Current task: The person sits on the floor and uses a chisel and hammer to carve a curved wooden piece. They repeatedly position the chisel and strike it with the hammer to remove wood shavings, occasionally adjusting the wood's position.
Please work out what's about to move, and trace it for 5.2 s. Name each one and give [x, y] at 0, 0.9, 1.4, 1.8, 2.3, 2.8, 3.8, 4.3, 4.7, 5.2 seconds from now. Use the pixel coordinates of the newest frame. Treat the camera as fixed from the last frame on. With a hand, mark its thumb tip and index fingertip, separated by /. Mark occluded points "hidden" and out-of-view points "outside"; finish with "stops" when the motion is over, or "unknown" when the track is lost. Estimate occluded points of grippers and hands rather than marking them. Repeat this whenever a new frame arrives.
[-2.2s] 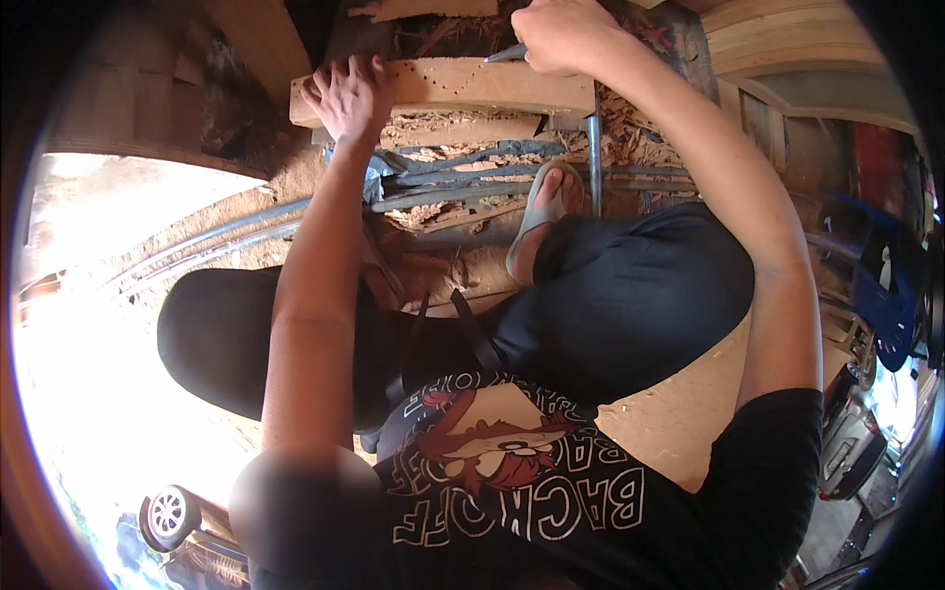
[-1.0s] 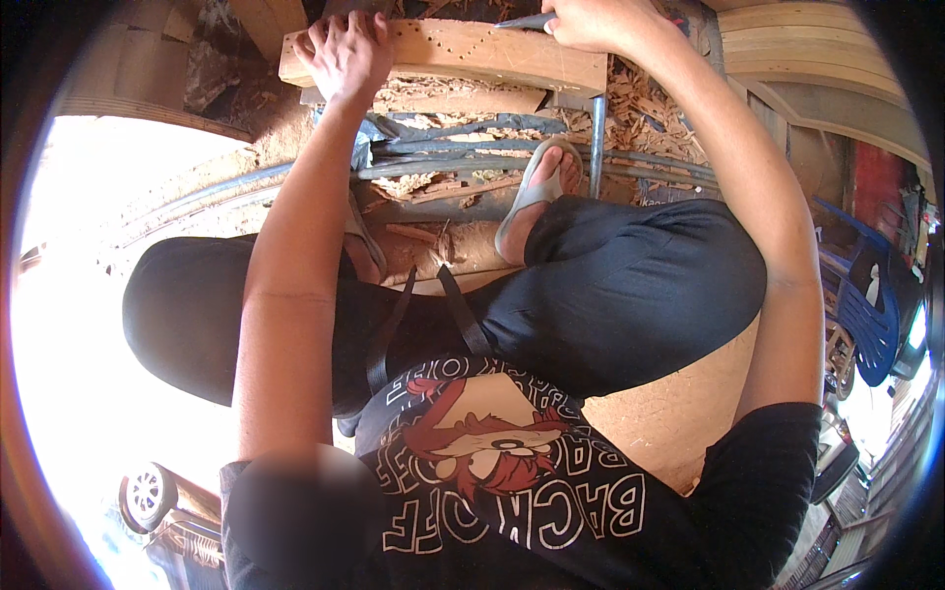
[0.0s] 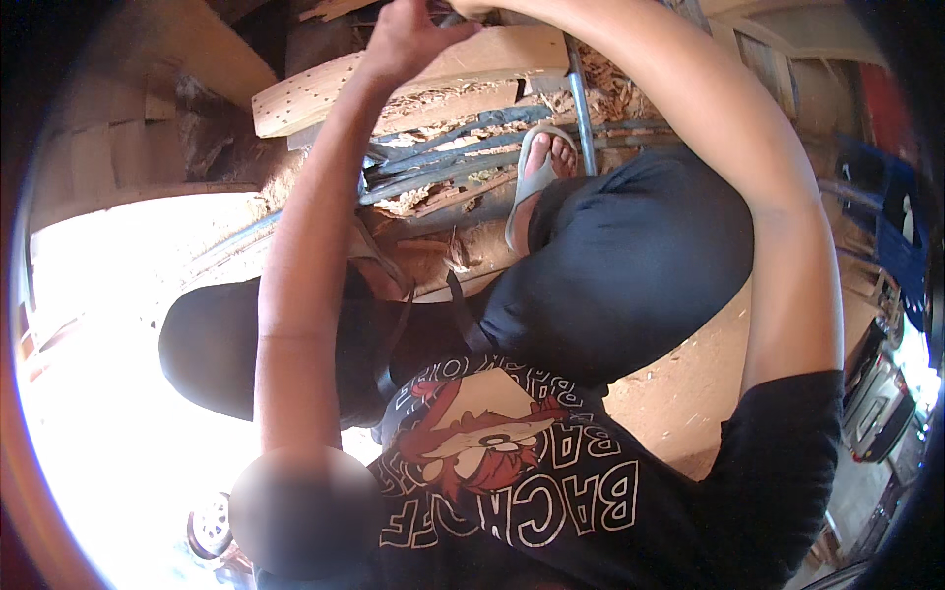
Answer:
wooden-handled chisel: [443, 12] outside outside outside outside outside outside outside outside outside
claw hammer with blue handle: [577, 88] [577, 88] [573, 84] [581, 81] [625, 28] outside outside outside outside outside
left hand: [476, 22]/outside outside outside outside outside outside outside outside outside outside
right hand: outside outside [571, 135]/[592, 131] [574, 114]/[565, 115] [620, 102]/[622, 102] [693, 81]/[701, 78] [679, 81]/[679, 79] [691, 78]/[691, 72] [705, 69]/[703, 71] [730, 84]/[731, 79]

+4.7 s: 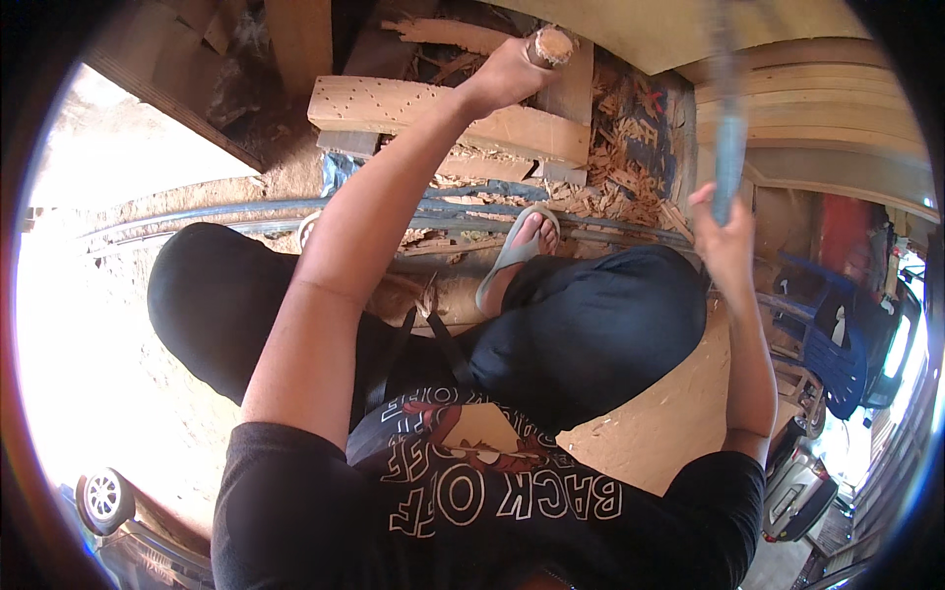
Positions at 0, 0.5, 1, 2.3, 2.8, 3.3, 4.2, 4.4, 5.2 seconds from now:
wooden-handled chisel: [543, 53] [538, 59] [502, 61] [502, 67] [669, 167] [610, 217] hidden hidden hidden
claw hammer with blue handle: [729, 118] [749, 132] [594, 173] [581, 182] [581, 182] [581, 182] [620, 167] [667, 119] [572, 97]
left hand: [563, 78]/[555, 69] [556, 79]/[544, 73] [541, 78]/[521, 75] [414, 74]/[403, 71] [476, 106]/[466, 79] [475, 147]/[484, 93] [419, 66]/[403, 63] [418, 67]/[405, 68] [422, 71]/[413, 50]
right hand: [697, 200]/[695, 202] [711, 214]/[712, 210] [575, 216]/[577, 212] [467, 71]/[488, 73] [657, 140]/[662, 154] [599, 217]/[618, 214] [607, 199]/[604, 206] [667, 177]/[668, 175] [627, 139]/[607, 94]

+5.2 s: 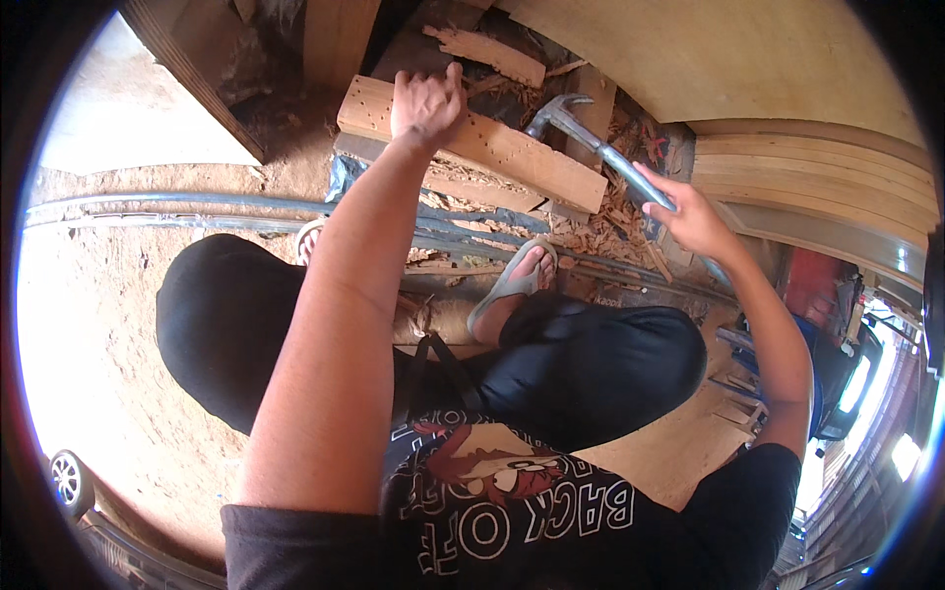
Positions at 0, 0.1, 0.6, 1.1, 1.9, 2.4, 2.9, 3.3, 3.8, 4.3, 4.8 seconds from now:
wooden-handled chisel: hidden hidden hidden hidden hidden hidden [653, 164] [623, 167] [609, 162] [610, 165] [588, 130]
claw hammer with blue handle: [614, 158] [625, 147] [658, 150] [600, 242] [600, 236] [600, 236] [600, 236] [600, 236] [600, 236] [600, 236] hidden
left hand: [457, 89]/[451, 63] [454, 89]/[449, 61] [451, 90]/[446, 74] [441, 89]/[432, 73] [437, 87]/[428, 78] [443, 82]/[439, 70] outside outside outside outside [571, 163]/[583, 119]
right hand: [648, 200]/[638, 153] [658, 200]/[652, 157] [665, 207]/[674, 170] [576, 277]/[574, 275] [552, 263]/[561, 253] [563, 273]/[570, 260] [666, 175]/[680, 148] [632, 174]/[644, 148] [618, 172]/[629, 145] [620, 174]/[629, 143] [583, 149]/[588, 106]

